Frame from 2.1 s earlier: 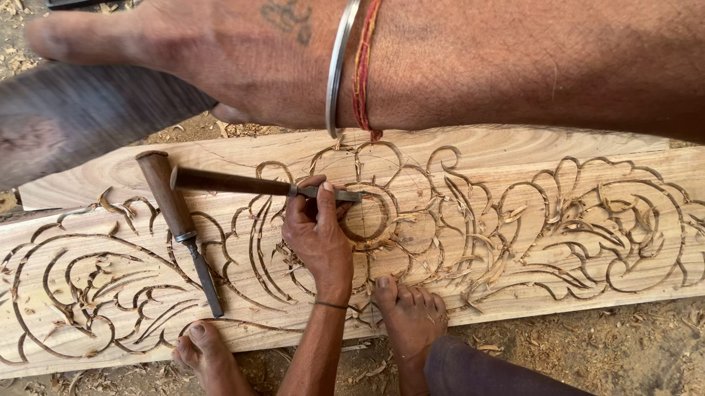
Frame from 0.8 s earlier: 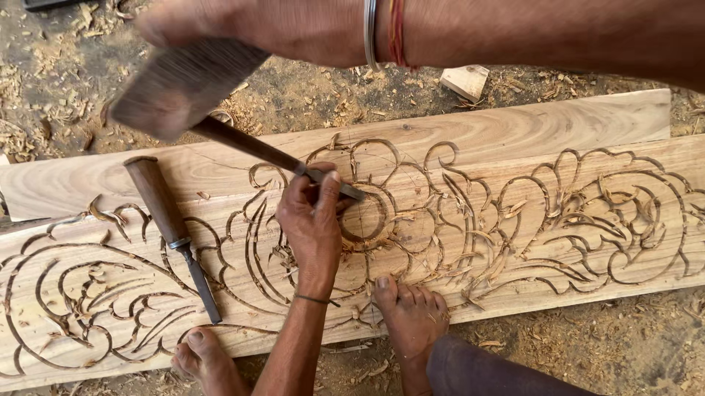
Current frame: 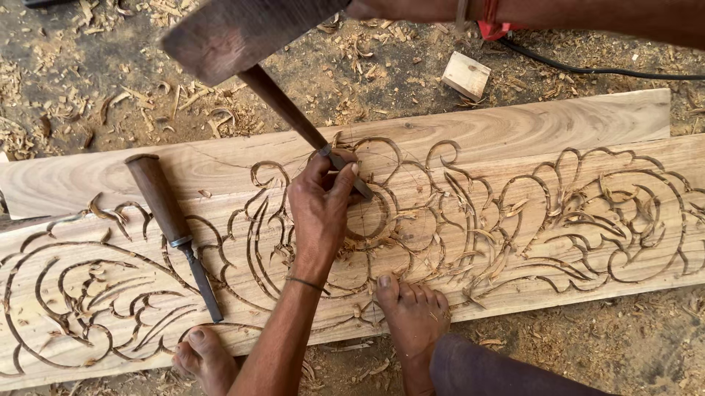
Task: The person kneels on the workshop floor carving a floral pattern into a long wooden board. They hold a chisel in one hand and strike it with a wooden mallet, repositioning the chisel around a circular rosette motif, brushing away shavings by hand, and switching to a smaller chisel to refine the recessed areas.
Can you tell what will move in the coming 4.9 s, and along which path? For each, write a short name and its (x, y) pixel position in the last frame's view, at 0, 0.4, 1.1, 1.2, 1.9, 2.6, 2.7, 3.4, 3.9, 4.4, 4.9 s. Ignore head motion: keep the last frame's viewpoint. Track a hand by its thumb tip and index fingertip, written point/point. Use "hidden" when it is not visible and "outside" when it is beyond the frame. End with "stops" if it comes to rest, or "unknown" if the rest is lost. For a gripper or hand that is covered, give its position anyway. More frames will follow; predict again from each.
slim chisel with dark wooden handle: (303, 128) (318, 120) (335, 115) (326, 119) (288, 131) (306, 133) (313, 131) (318, 121) (332, 118) (352, 115) (372, 120)
wooden block mallet: (264, 24) (295, 18) (347, 6) (344, 2) (303, 17) (264, 30) (240, 18) (278, 15) hidden hidden hidden
left hand: (349, 167)/(351, 159) (357, 167)/(359, 160) (365, 167)/(366, 159) (361, 167)/(365, 164) (341, 167)/(340, 159) (352, 173)/(353, 165) (356, 172)/(356, 165) (354, 173)/(357, 168) (366, 172)/(367, 168) (370, 173)/(371, 171) (379, 180)/(379, 177)

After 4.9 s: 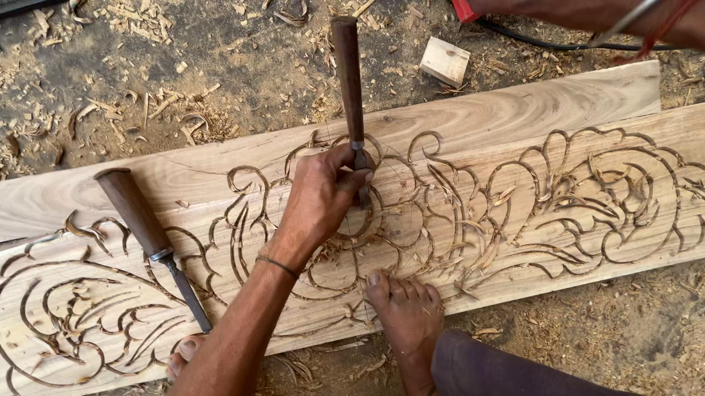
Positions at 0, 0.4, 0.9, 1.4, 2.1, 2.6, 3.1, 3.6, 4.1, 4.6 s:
slim chisel with dark wooden handle: (355, 113) (342, 110) (351, 111) (367, 118) (361, 126) (346, 130) (349, 135) (347, 143) (338, 144) (346, 144)
wooden block mallet: hidden hidden (407, 10) (437, 15) (460, 11) (475, 9) (407, 26) (400, 32) (406, 19) (395, 32)
left hand: (366, 174)/(366, 171) (360, 167)/(361, 162) (364, 173)/(365, 170) (369, 177)/(371, 171) (369, 185)/(369, 185) (362, 183)/(365, 181) (367, 190)/(365, 186) (362, 190)/(367, 190) (362, 196)/(364, 193) (366, 196)/(366, 194)
right hand: (372, 292)/(379, 273) (371, 292)/(377, 275) (371, 294)/(375, 274) (374, 295)/(379, 276) (372, 286)/(370, 285) (369, 293)/(375, 294) (376, 294)/(381, 277) (374, 292)/(381, 277) (378, 286)/(377, 269) (377, 291)/(376, 275)

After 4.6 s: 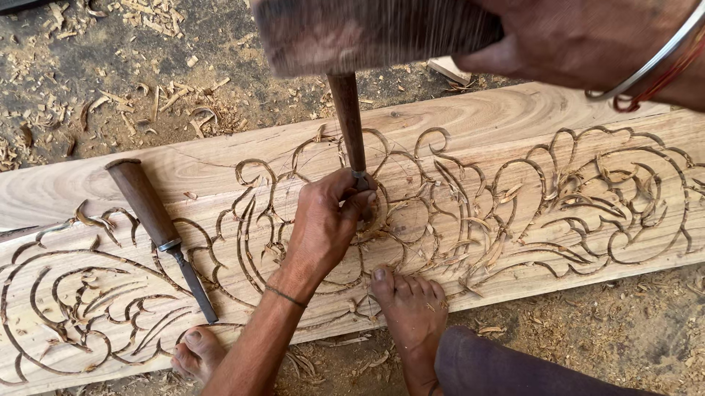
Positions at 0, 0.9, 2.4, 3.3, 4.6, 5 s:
slim chisel with dark wooden handle: (352, 141) (342, 142) (348, 147) (340, 147) (332, 148) (347, 152)
wooden block mallet: (402, 31) (459, 12) (410, 37) (429, 17) (426, 26) (414, 40)
right hand: (380, 290)/(379, 273) (380, 282)/(395, 281) (386, 291)/(386, 265) (381, 277)/(387, 262) (384, 281)/(390, 266) (387, 281)/(400, 274)

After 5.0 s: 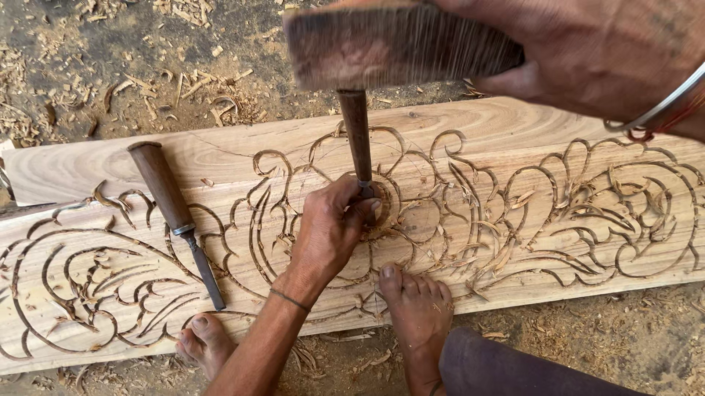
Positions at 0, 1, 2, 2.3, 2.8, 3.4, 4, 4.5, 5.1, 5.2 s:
slim chisel with dark wooden handle: (360, 151) (357, 150) (351, 160) (264, 117) (416, 211) (408, 206) (312, 130) (315, 145) (308, 144) (307, 144)
wooden block mallet: (430, 46) (456, 23) (437, 30) (448, 24) (513, 114) (506, 113) (508, 113) (514, 113) (439, 22) (406, 30)
left hand: (374, 201)/(374, 199) (367, 199)/(369, 196) (368, 204)/(371, 206) (310, 163)/(314, 164) (385, 225)/(381, 228) (387, 237)/(384, 242) (365, 161)/(367, 147) (342, 153)/(339, 140) (341, 152)/(330, 141) (340, 153)/(329, 141)
right hand: (388, 283)/(402, 277) (384, 278)/(397, 269) (387, 284)/(393, 267) (384, 276)/(398, 274) (400, 299)/(395, 271) (391, 300)/(394, 268) (387, 276)/(404, 277) (393, 278)/(405, 286) (405, 282)/(404, 268) (404, 285)/(401, 273)

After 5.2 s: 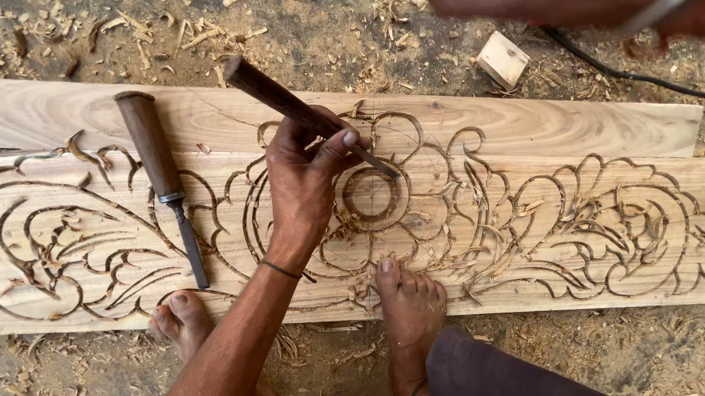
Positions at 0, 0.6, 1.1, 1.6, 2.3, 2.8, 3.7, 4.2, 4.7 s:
slim chisel with dark wooden handle: (314, 121) (324, 109) (331, 103) (336, 100) (363, 91) (340, 92) (345, 99) (366, 100) (377, 104)
wooden block mallet: (426, 15) (216, 36) (214, 26) hidden hidden hidden hidden hidden hidden
left hand: (348, 135)/(337, 121) (362, 127)/(352, 111) (367, 126)/(359, 109) (372, 126)/(362, 108) (385, 117)/(379, 101) (367, 111)/(360, 98) (373, 124)/(365, 110) (385, 120)/(379, 104) (391, 130)/(388, 120)
right hand: (387, 277)/(386, 265) (393, 279)/(393, 266) (390, 281)/(390, 268) (387, 280)/(400, 288) (383, 282)/(389, 270) (382, 275)/(397, 286) (378, 284)/(393, 280) (378, 284)/(385, 276) (373, 279)/(382, 265)

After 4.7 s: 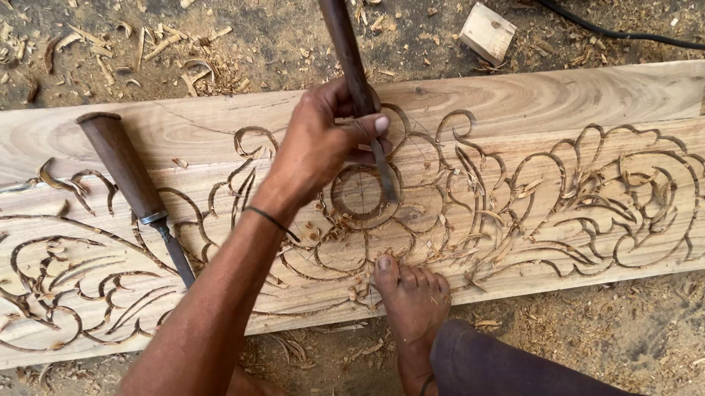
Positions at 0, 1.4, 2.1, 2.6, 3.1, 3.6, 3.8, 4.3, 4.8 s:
slim chisel with dark wooden handle: (360, 93) (343, 87) (370, 93) (365, 89) (359, 86) (354, 86) (359, 88) (376, 96) (402, 96)
left hand: (378, 120)/(374, 109) (367, 117)/(362, 104) (386, 121)/(383, 108) (381, 117)/(377, 103) (379, 117)/(376, 106) (373, 120)/(371, 107) (378, 118)/(377, 107) (394, 127)/(393, 118) (409, 132)/(404, 123)

